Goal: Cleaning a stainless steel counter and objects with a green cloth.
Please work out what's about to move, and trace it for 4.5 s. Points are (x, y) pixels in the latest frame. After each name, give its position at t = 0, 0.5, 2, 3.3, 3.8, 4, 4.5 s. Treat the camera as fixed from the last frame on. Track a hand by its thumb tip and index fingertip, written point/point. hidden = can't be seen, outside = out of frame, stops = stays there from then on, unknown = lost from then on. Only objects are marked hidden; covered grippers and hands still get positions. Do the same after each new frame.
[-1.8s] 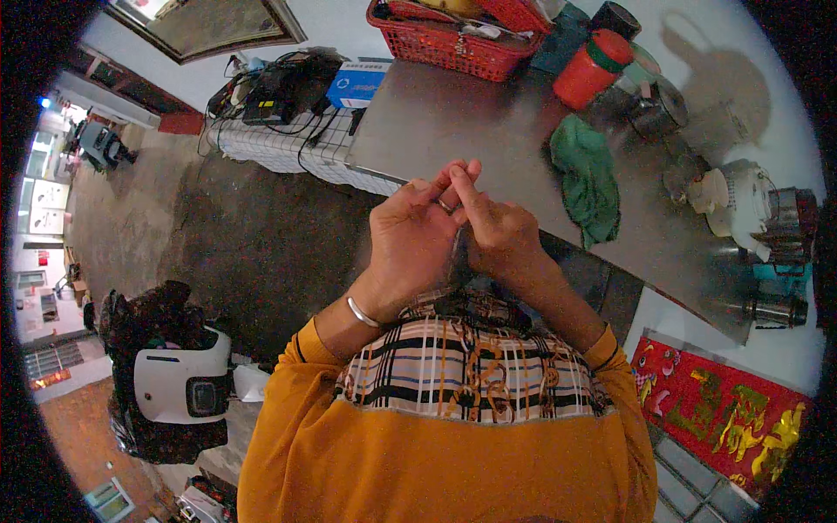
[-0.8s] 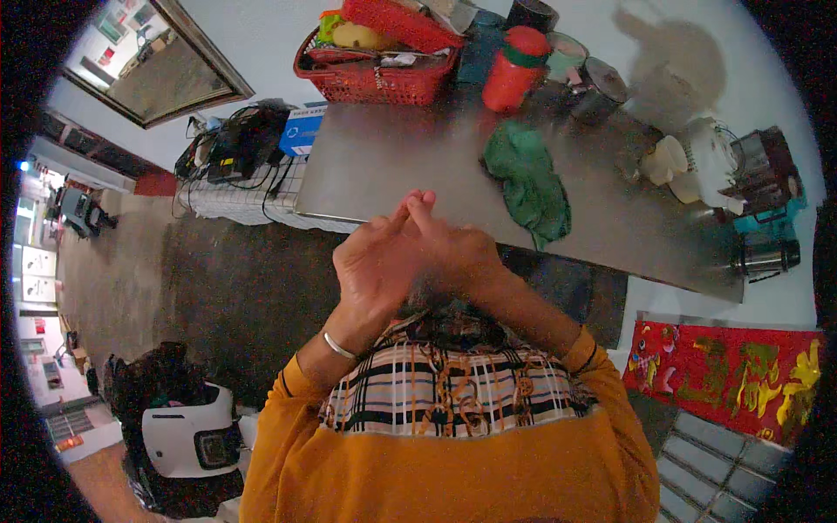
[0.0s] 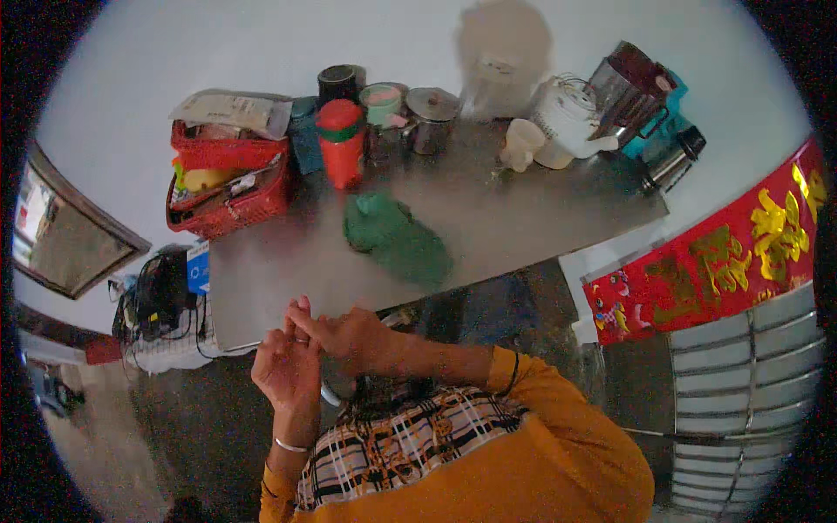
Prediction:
green cloth: (396, 238) (396, 238) (396, 238) (396, 238) (384, 228) (360, 235) (254, 268)
left hand: (273, 338)/(284, 352) (274, 333)/(279, 349) (269, 341)/(281, 356) (276, 335)/(285, 344) (265, 348)/(275, 349) (251, 368)/(257, 370) (230, 401)/(235, 400)
right hand: (330, 355)/(297, 304) (327, 338)/(296, 303) (330, 340)/(299, 302) (330, 334)/(301, 302) (389, 242)/(375, 212) (362, 237)/(353, 209) (247, 262)/(242, 241)

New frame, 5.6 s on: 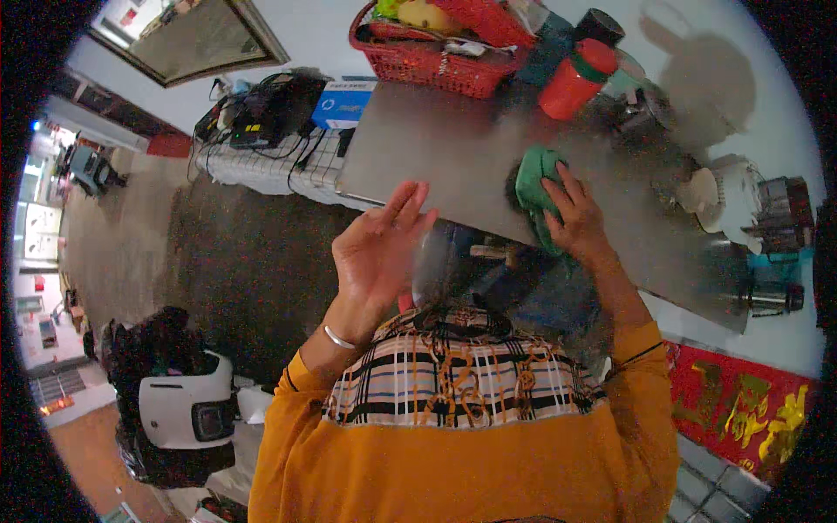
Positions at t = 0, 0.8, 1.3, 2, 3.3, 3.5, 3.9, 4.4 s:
green cloth: (538, 191) (521, 113) (516, 137) (511, 144) (490, 149) (443, 152) (385, 128) (388, 178)
left hand: (376, 209)/(382, 224) (375, 208)/(383, 216) (368, 219)/(373, 231) (378, 213)/(388, 217) (350, 229)/(360, 233) (350, 228)/(359, 231) (322, 256)/(334, 241) (344, 231)/(362, 217)
right hand: (550, 213)/(547, 181) (532, 121)/(530, 94) (510, 120)/(511, 98) (511, 138)/(523, 114) (490, 145)/(492, 123) (440, 145)/(443, 123) (378, 117)/(367, 93) (420, 190)/(396, 165)

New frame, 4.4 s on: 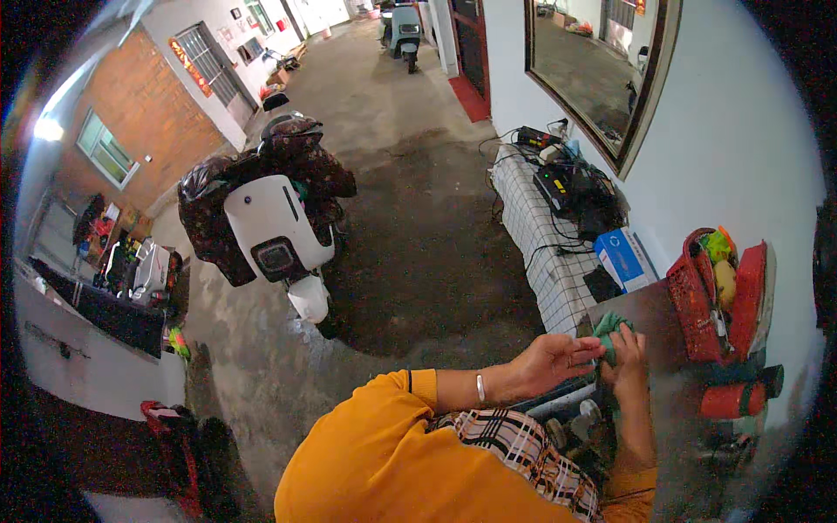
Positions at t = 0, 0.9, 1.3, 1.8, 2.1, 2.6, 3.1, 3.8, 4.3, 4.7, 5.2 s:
green cloth: (608, 335) (640, 435) (640, 438) (657, 435) (682, 452) (681, 445) (656, 383) (646, 507) outside stops
left hand: (578, 338)/(593, 344) (602, 367)/(614, 369) (599, 368)/(613, 370) (594, 360)/(599, 370) (601, 365)/(601, 373) (596, 358)/(596, 367) (603, 364)/(598, 373) (620, 404)/(616, 411) (624, 445)/(620, 451) (621, 437)/(618, 446) (616, 426)/(618, 434)
right hand: (607, 361)/(616, 333) (636, 454)/(652, 431) (635, 456)/(651, 433) (641, 452)/(668, 429) (685, 449)/(702, 440) (683, 441)/(699, 433) (642, 384)/(659, 371) (621, 513)/(643, 504) outside outside outside

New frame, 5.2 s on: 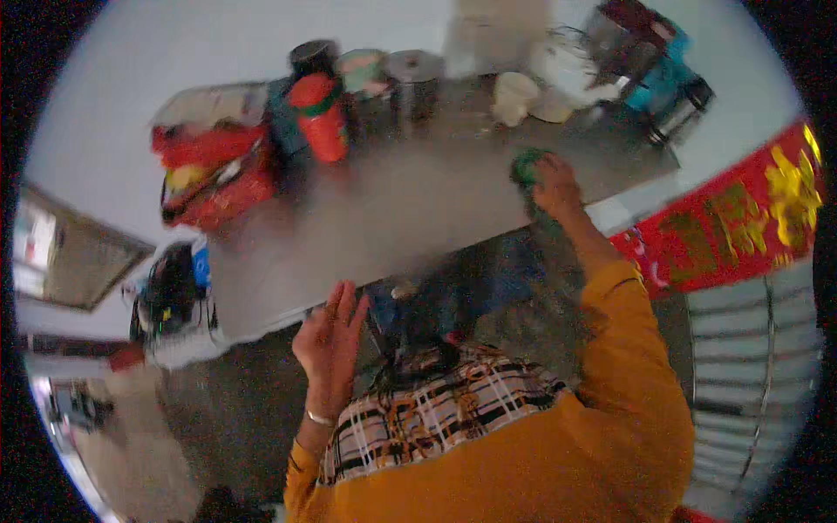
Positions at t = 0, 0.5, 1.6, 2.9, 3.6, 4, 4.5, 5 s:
left hand: (316, 312)/(324, 309) (313, 283)/(319, 299) (294, 295)/(298, 303) (313, 304)/(315, 310) (306, 299)/(318, 289) (311, 296)/(328, 262) (340, 290)/(349, 265) (365, 298)/(369, 273)
right hand: (539, 183)/(539, 155) (414, 279)/(383, 255) (378, 292)/(344, 267) (370, 286)/(327, 281) (371, 291)/(327, 274) (370, 292)/(331, 276) (378, 295)/(344, 275) (553, 173)/(555, 145)

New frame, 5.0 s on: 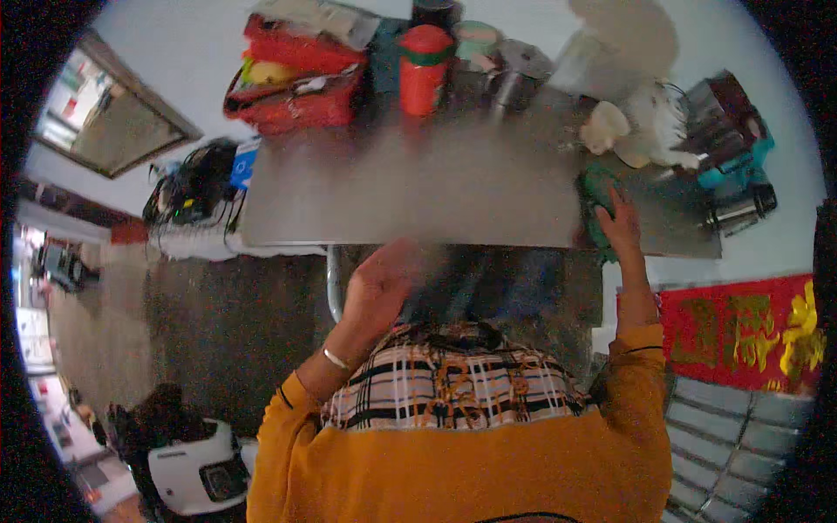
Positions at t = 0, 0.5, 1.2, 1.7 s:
green cloth: (600, 204) (382, 172) (268, 172) (354, 205)
left hand: (395, 260)/(406, 238) (425, 236)/(408, 191) (276, 190)/(282, 161) (343, 235)/(349, 200)
right hand: (603, 206)/(614, 181) (408, 189)/(405, 157) (472, 222)/(466, 200) (445, 231)/(449, 197)

